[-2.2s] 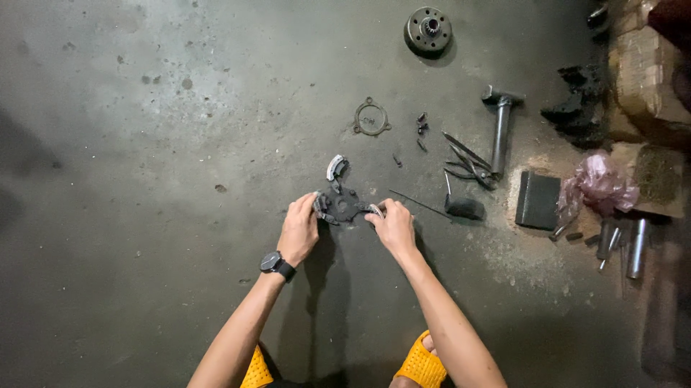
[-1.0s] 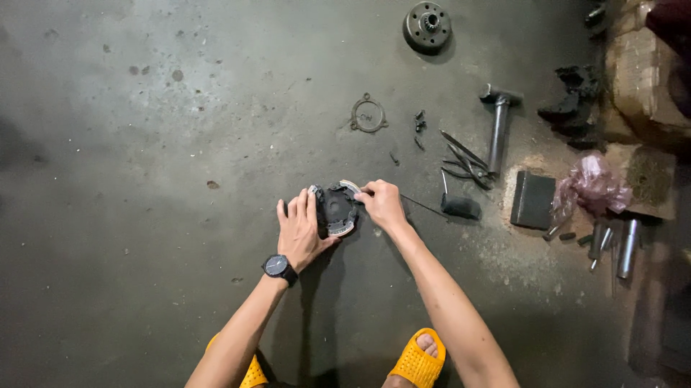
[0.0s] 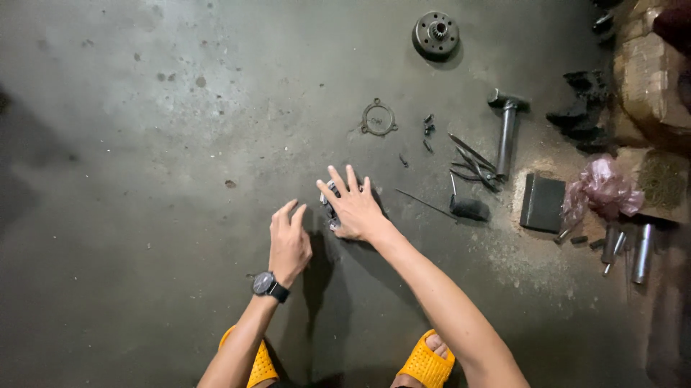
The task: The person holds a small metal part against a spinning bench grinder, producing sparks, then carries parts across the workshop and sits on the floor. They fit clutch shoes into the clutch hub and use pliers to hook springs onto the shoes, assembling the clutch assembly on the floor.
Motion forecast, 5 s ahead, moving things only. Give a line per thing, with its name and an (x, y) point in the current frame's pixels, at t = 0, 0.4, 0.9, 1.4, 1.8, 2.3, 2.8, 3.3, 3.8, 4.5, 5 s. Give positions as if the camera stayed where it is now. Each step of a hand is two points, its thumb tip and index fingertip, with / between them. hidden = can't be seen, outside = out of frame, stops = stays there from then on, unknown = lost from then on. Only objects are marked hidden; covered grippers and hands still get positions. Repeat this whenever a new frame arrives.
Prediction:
three-shoe clutch assembly: (337, 207) (345, 210) (353, 220) (353, 226) (370, 232) (363, 217) (355, 229) (358, 225) (351, 232) (332, 205) (348, 197)
small dark spring: (428, 147) (428, 147) (428, 147) (428, 147) (428, 147) (428, 147) (428, 147) (428, 147) (428, 147) (428, 147) (381, 170)
left hand: (304, 231)/(305, 204) (323, 236)/(311, 208) (360, 262)/(346, 180) (363, 262)/(350, 192) (364, 271)/(369, 197) (367, 260)/(357, 174) (365, 270)/(359, 194) (364, 275)/(347, 185) (362, 266)/(354, 199) (322, 223)/(309, 189) (341, 217)/(332, 172)
right hand: (338, 232)/(322, 180) (345, 232)/(342, 181) (356, 252)/(353, 184) (357, 248)/(354, 193) (384, 219)/(360, 211) (366, 253)/(367, 180) (365, 255)/(361, 191) (363, 256)/(357, 191) (354, 248)/(354, 198) (331, 210)/(341, 171) (412, 157)/(413, 155)

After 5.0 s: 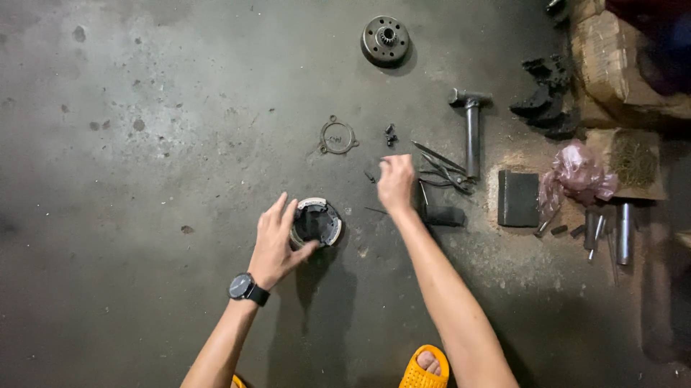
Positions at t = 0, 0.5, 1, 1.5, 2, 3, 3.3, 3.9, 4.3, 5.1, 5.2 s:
metal pliers: (446, 179) (446, 179) (436, 176) (456, 217) (454, 221) (342, 233) (392, 232) (314, 255) (312, 256) (317, 258) (318, 260)
small dark spring: (347, 192) (305, 220) (302, 236) (295, 248) (284, 234) (326, 235) (297, 227) (289, 223) (296, 229) (301, 238) (305, 238)
left hand: (312, 246)/(295, 201) (299, 226)/(302, 217) (298, 241)/(301, 237) (295, 249)/(298, 246) (283, 242)/(287, 231) (317, 244)/(321, 238) (297, 236)/(299, 225) (279, 226)/(284, 215) (291, 234)/(293, 222) (297, 245)/(298, 234) (299, 246)/(300, 235)
right hand: (380, 169)/(381, 166) (368, 192)/(370, 188) (441, 188)/(442, 180) (474, 192)/(467, 188) (438, 212)/(436, 211) (347, 232)/(345, 233) (384, 214)/(380, 215) (322, 264)/(316, 271) (320, 271)/(324, 271) (320, 277)/(322, 271) (316, 284)/(316, 276)

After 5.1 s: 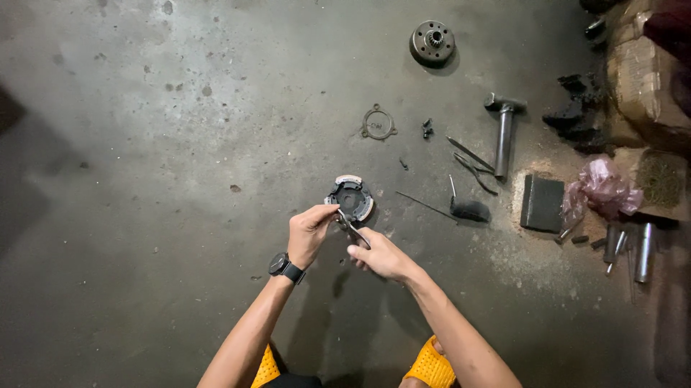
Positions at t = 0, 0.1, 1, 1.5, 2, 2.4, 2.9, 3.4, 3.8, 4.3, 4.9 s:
metal pliers: (351, 230) (350, 232) (345, 233) (350, 233) (345, 232) (348, 229) (350, 232) (352, 232) (351, 232) (358, 230) (373, 210)
small dark spring: (338, 210) (341, 210) (335, 207) (327, 204) (330, 202) (335, 205) (340, 214) (344, 214) (345, 214) (340, 208) (351, 222)
left hand: (333, 217)/(335, 206) (334, 218)/(337, 207) (325, 212)/(332, 200) (324, 208)/(323, 201) (325, 205)/(328, 196) (328, 209)/(332, 200) (333, 220)/(338, 209) (336, 219)/(342, 209) (336, 217)/(342, 209) (337, 214)/(338, 206) (346, 228)/(347, 218)
right hand: (350, 249)/(350, 246) (344, 256)/(344, 249) (348, 248)/(341, 254) (352, 246)/(342, 253) (348, 246)/(340, 249) (348, 244)/(351, 253) (351, 247)/(358, 250) (349, 245)/(349, 255) (349, 246)/(353, 257) (356, 241)/(354, 246) (362, 223)/(358, 217)

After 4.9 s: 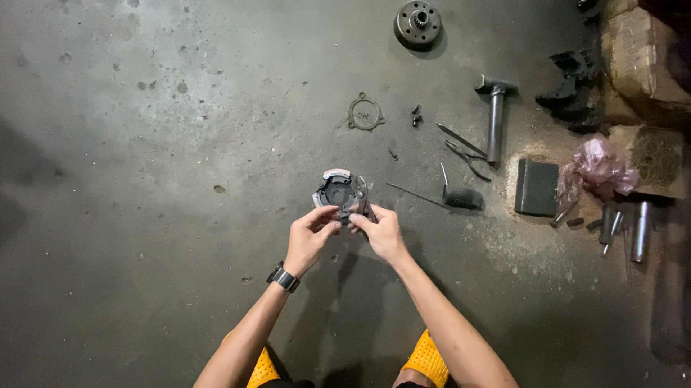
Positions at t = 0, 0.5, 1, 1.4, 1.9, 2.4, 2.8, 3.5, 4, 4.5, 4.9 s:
metal pliers: (364, 203) (374, 196) (381, 196) (367, 204) (360, 208) (389, 195) (365, 189) (355, 183) (390, 190) (339, 229) (343, 227)
small dark spring: (342, 217) (315, 205) (339, 212) hidden hidden hidden hidden hidden hidden hidden hidden
small dark spring: (393, 154) (393, 154) (393, 154) (393, 154) (393, 154) (393, 154) (393, 154) (344, 186) (314, 193) (320, 199) (330, 205)
left hand: (337, 224)/(338, 213) (317, 212)/(315, 205) (330, 220)/(335, 214) (339, 212)/(343, 207) (335, 214)/(342, 208) (339, 211)/(341, 200) (337, 235)/(311, 207) (337, 194)/(339, 183) (303, 194)/(310, 187) (310, 199)/(315, 191) (322, 210)/(326, 200)
right hand: (353, 217)/(349, 211) (366, 208)/(359, 207) (377, 206)/(376, 212) (371, 218)/(372, 227) (364, 214)/(371, 220) (384, 202)/(387, 206) (363, 199)/(364, 199) (356, 193)/(359, 201) (374, 203)/(366, 201) (340, 237)/(347, 248) (343, 237)/(350, 243)

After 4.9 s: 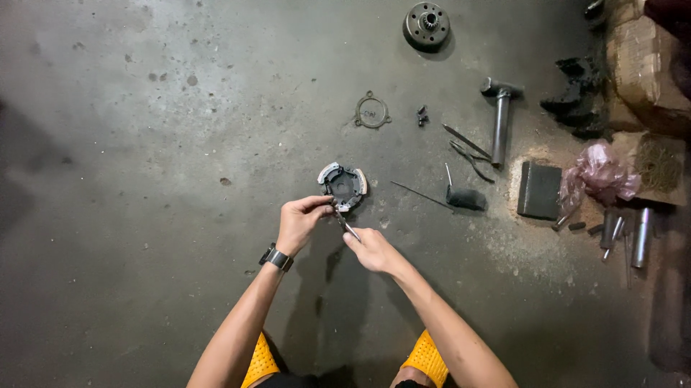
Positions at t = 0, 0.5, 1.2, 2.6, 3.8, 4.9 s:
small dark spring: (335, 203) (337, 207) (342, 207) (330, 187) (337, 209) (343, 209)
left hand: (326, 207)/(330, 198) (327, 214)/(333, 204) (332, 214)/(339, 204) (326, 194)/(326, 183) (331, 216)/(336, 205) (335, 215)/(341, 208)
right hand: (346, 234)/(352, 241) (346, 235)/(355, 245) (344, 241)/(348, 249) (350, 229)/(345, 242) (347, 235)/(358, 246) (343, 249)/(350, 249)

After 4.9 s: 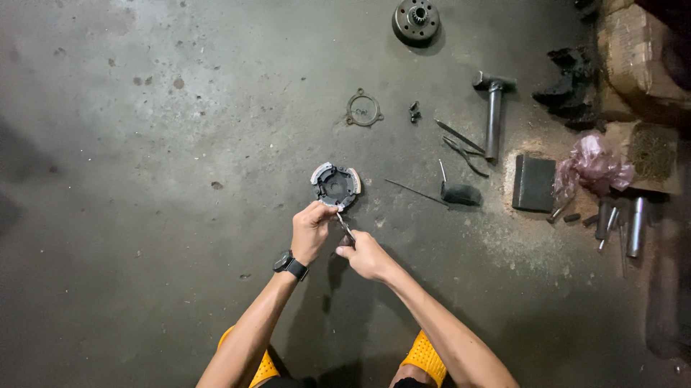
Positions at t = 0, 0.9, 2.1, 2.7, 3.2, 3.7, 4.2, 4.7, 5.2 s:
metal pliers: (345, 228) (364, 211) (354, 198) (358, 175) (430, 111) (360, 166) (360, 194) (332, 215) (337, 222)
small dark spring: (337, 210) (347, 219) (344, 197) hidden hidden hidden hidden hidden hidden
small dark spring: (413, 106) (413, 106) (413, 106) (413, 106) (415, 108) (341, 176) (311, 190) (318, 196) (327, 207)
left hand: (329, 216)/(335, 209) (342, 226)/(340, 217) (338, 206)/(341, 198) (333, 221)/(311, 200) (335, 209)/(321, 165) (338, 192)/(331, 175) (302, 194)/(308, 185) (313, 202)/(318, 192) (318, 216)/(323, 203)
right hand: (339, 250)/(346, 250) (354, 221)/(349, 218) (360, 198)/(365, 202) (359, 188)/(359, 181) (415, 118)/(424, 126) (349, 181)/(352, 177) (356, 206)/(349, 211) (336, 231)/(344, 239) (338, 233)/(348, 241)

